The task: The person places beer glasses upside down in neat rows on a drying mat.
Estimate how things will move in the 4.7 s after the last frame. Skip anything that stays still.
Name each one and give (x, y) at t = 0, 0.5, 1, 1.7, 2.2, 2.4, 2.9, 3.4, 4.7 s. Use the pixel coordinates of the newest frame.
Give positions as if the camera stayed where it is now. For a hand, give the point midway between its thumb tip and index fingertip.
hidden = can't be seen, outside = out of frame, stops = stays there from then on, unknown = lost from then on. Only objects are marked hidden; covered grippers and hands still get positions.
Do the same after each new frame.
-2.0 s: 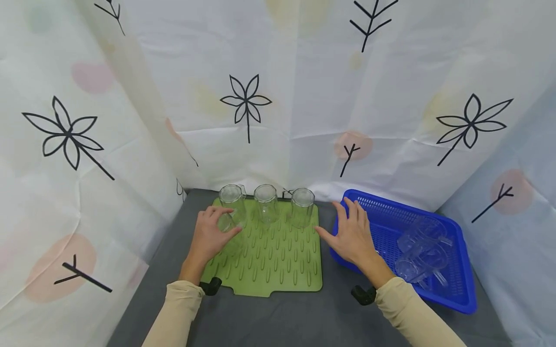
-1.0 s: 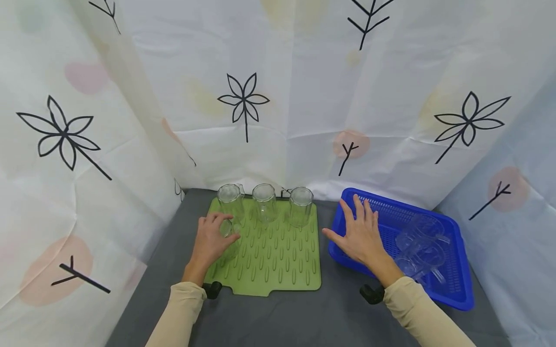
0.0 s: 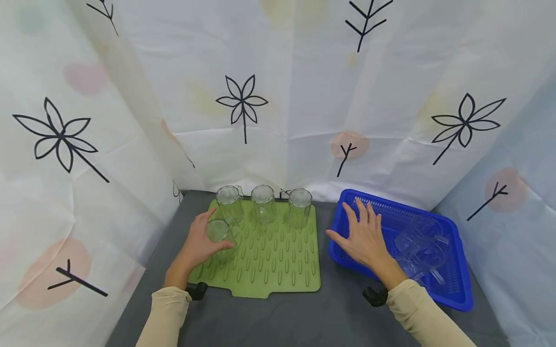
clear beer glass with handle: (419, 261) (419, 261) (419, 261) (419, 261) (419, 261) (419, 261) (419, 261) (415, 262) (404, 258)
left hand: (223, 227) (213, 235) (217, 250) (216, 256) stops

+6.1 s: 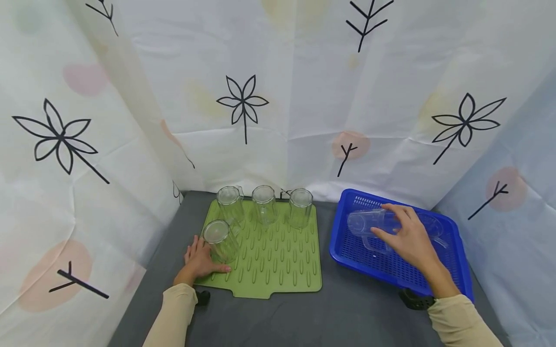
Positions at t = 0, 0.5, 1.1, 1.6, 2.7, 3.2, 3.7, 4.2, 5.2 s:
clear beer glass with handle: (373, 224) (361, 220) (342, 223) (329, 225) (309, 227) (293, 225) (286, 229) (283, 232) (286, 236)
left hand: (219, 260) (218, 259) (218, 259) (216, 253) (207, 206) (235, 210) (258, 214) (270, 221) (279, 231)
right hand: (378, 219) (369, 217) (349, 219) (336, 222) (319, 223) (306, 223) (299, 226) (297, 226) (297, 231)

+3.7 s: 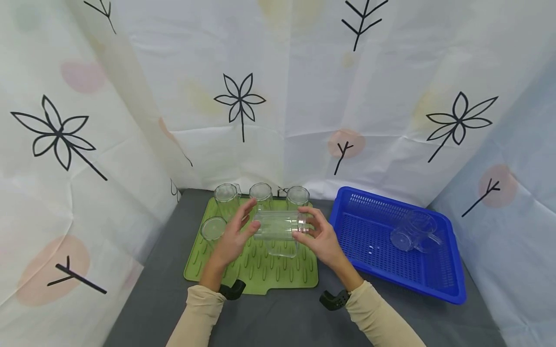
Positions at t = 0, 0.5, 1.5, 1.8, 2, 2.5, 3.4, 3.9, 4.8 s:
clear beer glass with handle: (282, 226) (280, 228) (282, 232) (279, 233) (277, 234) (268, 235) (263, 238) (261, 238) (258, 236)
left hand: (255, 211) (266, 218) (275, 227) (275, 226) (272, 225) (273, 227) (273, 229) (272, 229) (237, 219)
right hand: (295, 222) (293, 223) (293, 228) (295, 232) (300, 232) (314, 226) (341, 223) unknown

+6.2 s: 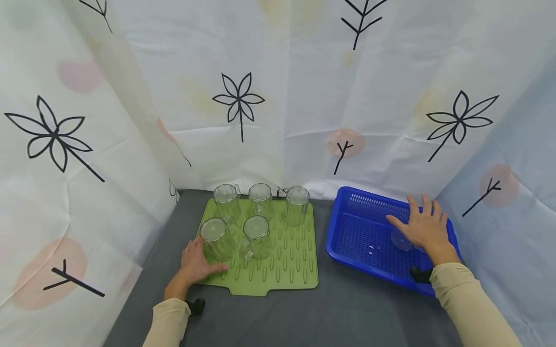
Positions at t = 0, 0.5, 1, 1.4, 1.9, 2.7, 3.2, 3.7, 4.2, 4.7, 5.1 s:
clear beer glass with handle: (410, 234) (410, 234) (412, 233) (409, 232) (397, 235) (385, 236) (368, 227) (360, 219) (353, 214) (341, 212) (331, 215)
right hand: (399, 206) (403, 210) (405, 219) (406, 221) (396, 221) (380, 223) (370, 217) (368, 210) (367, 205) (357, 205) (345, 208)

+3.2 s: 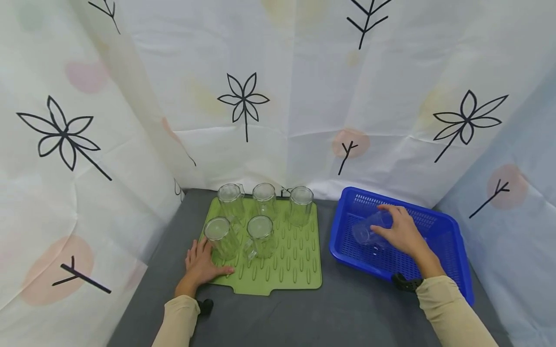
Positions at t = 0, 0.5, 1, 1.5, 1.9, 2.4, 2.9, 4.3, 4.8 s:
clear beer glass with handle: (373, 227) (365, 220) (357, 215) (346, 213) (334, 216) (330, 218) (324, 221) (310, 226) (308, 230)
left hand: (220, 257) (220, 257) (220, 257) (221, 257) (218, 254) (205, 242) (213, 220) (299, 222) (303, 231)
right hand: (375, 218) (372, 211) (371, 206) (361, 205) (349, 208) (345, 211) (339, 213) (325, 217) (322, 221)

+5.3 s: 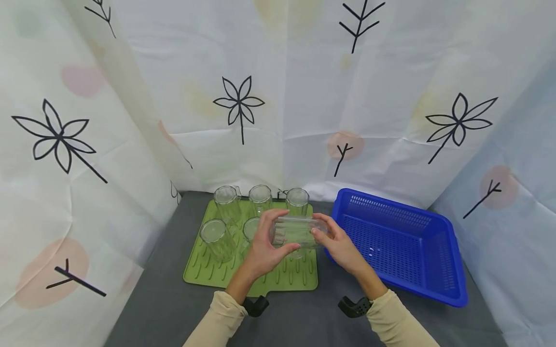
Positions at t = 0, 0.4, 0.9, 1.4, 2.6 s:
left hand: (293, 230) (292, 228) (291, 228) (299, 233) (310, 238)

